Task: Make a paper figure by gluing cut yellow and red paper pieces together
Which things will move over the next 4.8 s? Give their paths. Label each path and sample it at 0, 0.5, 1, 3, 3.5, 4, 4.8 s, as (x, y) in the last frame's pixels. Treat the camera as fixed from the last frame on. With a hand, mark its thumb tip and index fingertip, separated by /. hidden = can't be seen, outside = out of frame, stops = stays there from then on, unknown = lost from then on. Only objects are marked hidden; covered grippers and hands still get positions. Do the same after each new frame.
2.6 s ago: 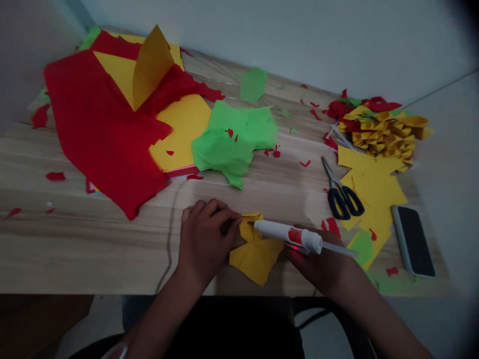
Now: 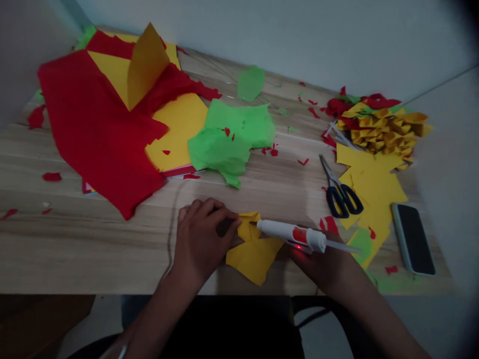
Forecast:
white hot glue gun: (293, 234) (301, 231) (307, 211) hidden outside outside outside
folded yellow paper figure: (254, 250) (255, 251) (252, 255) (251, 277) (251, 277) (251, 279) (244, 253)
right hand: (293, 247)/(287, 249) (295, 240)/(294, 241) (282, 218)/(274, 220) outside/(22, 330) outside (244, 321)/(228, 315) (262, 239)/(247, 231)

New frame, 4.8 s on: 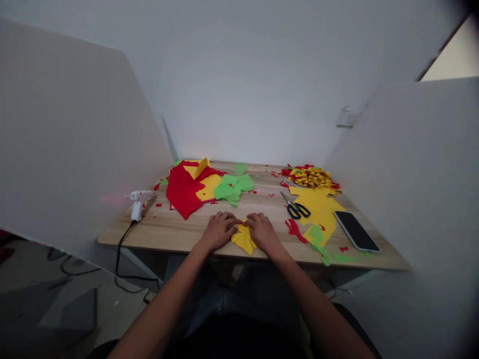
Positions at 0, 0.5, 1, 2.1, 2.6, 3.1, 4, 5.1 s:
white hot glue gun: (139, 200) (139, 200) (139, 200) (232, 166) (281, 187) (272, 200) (259, 222) (260, 219)
folded yellow paper figure: (242, 237) (243, 235) (247, 233) hidden (247, 218) (246, 227) stops
right hand: (250, 225)/(243, 224) (256, 222)/(247, 215) (186, 218)/(185, 209) (222, 176)/(221, 179) (280, 191)/(275, 196) unknown

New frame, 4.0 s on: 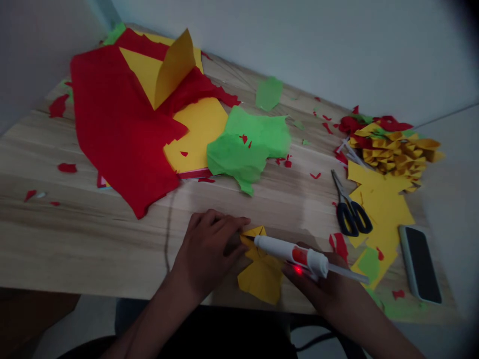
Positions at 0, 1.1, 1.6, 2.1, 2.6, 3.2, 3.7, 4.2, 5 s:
white hot glue gun: (293, 254) (299, 257) (303, 253) (303, 255) (301, 255) (297, 245) (46, 200) outside outside
folded yellow paper figure: (260, 269) (261, 269) (262, 268) (261, 270) (261, 269) (265, 321) (265, 321) (265, 321) (267, 292)
left hand: (244, 244)/(247, 222) (241, 239)/(246, 228) (240, 240)/(247, 230) (240, 240)/(247, 229) (240, 240)/(246, 229) (217, 298)/(220, 269) unknown
right hand: (287, 267)/(286, 269) (294, 266)/(297, 276) (297, 264)/(299, 273) (295, 266)/(296, 274) (295, 268)/(296, 276) (272, 318)/(254, 281) unknown

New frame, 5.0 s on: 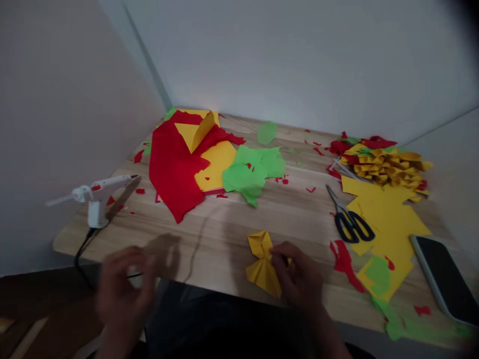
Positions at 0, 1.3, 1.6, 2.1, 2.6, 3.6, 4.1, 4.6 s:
folded yellow paper figure: (263, 264) (266, 257) (268, 263) (273, 217) (273, 199) (272, 202) (272, 201) (275, 190)
left hand: (151, 257)/(141, 253) (255, 241)/(258, 229) (255, 241)/(259, 231) (274, 202)/(267, 201) (275, 182)/(262, 186) (276, 188)/(265, 194) (273, 183)/(265, 192) (271, 178)/(264, 181)
right hand: (271, 257)/(263, 253) (267, 247)/(266, 227) (265, 248)/(265, 231) (270, 203)/(277, 208) (275, 186)/(280, 192) (277, 186)/(283, 195) (279, 184)/(281, 197) (292, 178)/(279, 188)

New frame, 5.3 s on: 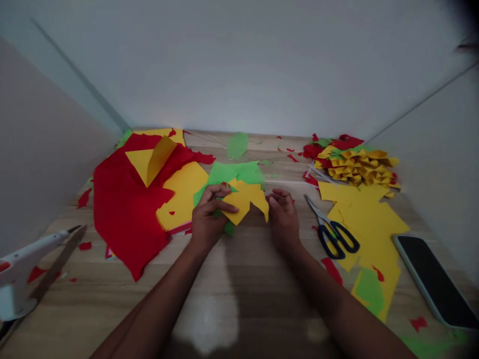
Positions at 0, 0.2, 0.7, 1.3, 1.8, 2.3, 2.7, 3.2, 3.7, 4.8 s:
folded yellow paper figure: (245, 200) (241, 204) (252, 191) (253, 202) (252, 204) (253, 204) (253, 208) (252, 205) (253, 202) (251, 206)
left hand: (236, 208)/(235, 211) (233, 209)/(238, 212) (244, 210)/(237, 204) (243, 204)/(243, 204) (251, 213)/(250, 212) (253, 214)/(252, 211) (252, 217)/(253, 210) stops
right hand: (269, 200)/(272, 194) (269, 204)/(263, 209) (255, 208)/(260, 209) (256, 215)/(265, 192) (257, 210)/(268, 188) (256, 211)/(267, 187) stops

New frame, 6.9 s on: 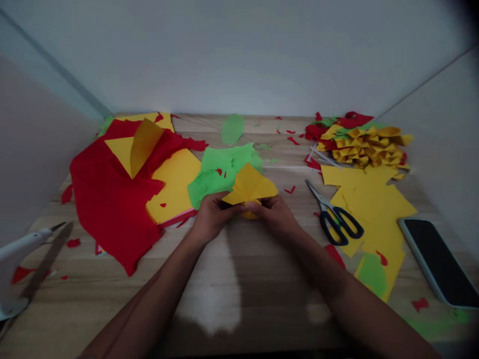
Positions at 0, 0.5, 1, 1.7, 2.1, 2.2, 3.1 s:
left hand: (251, 209)/(247, 201) (244, 198)/(242, 199) (246, 201)/(242, 203) (246, 203)/(245, 198) (246, 202)/(234, 191) (245, 202)/(238, 190) (244, 204)/(243, 197)
right hand: (246, 205)/(244, 201) (248, 202)/(251, 204) (247, 204)/(250, 203) (250, 203)/(245, 196) (249, 202)/(249, 192) (249, 203)/(248, 193) (255, 201)/(247, 201)

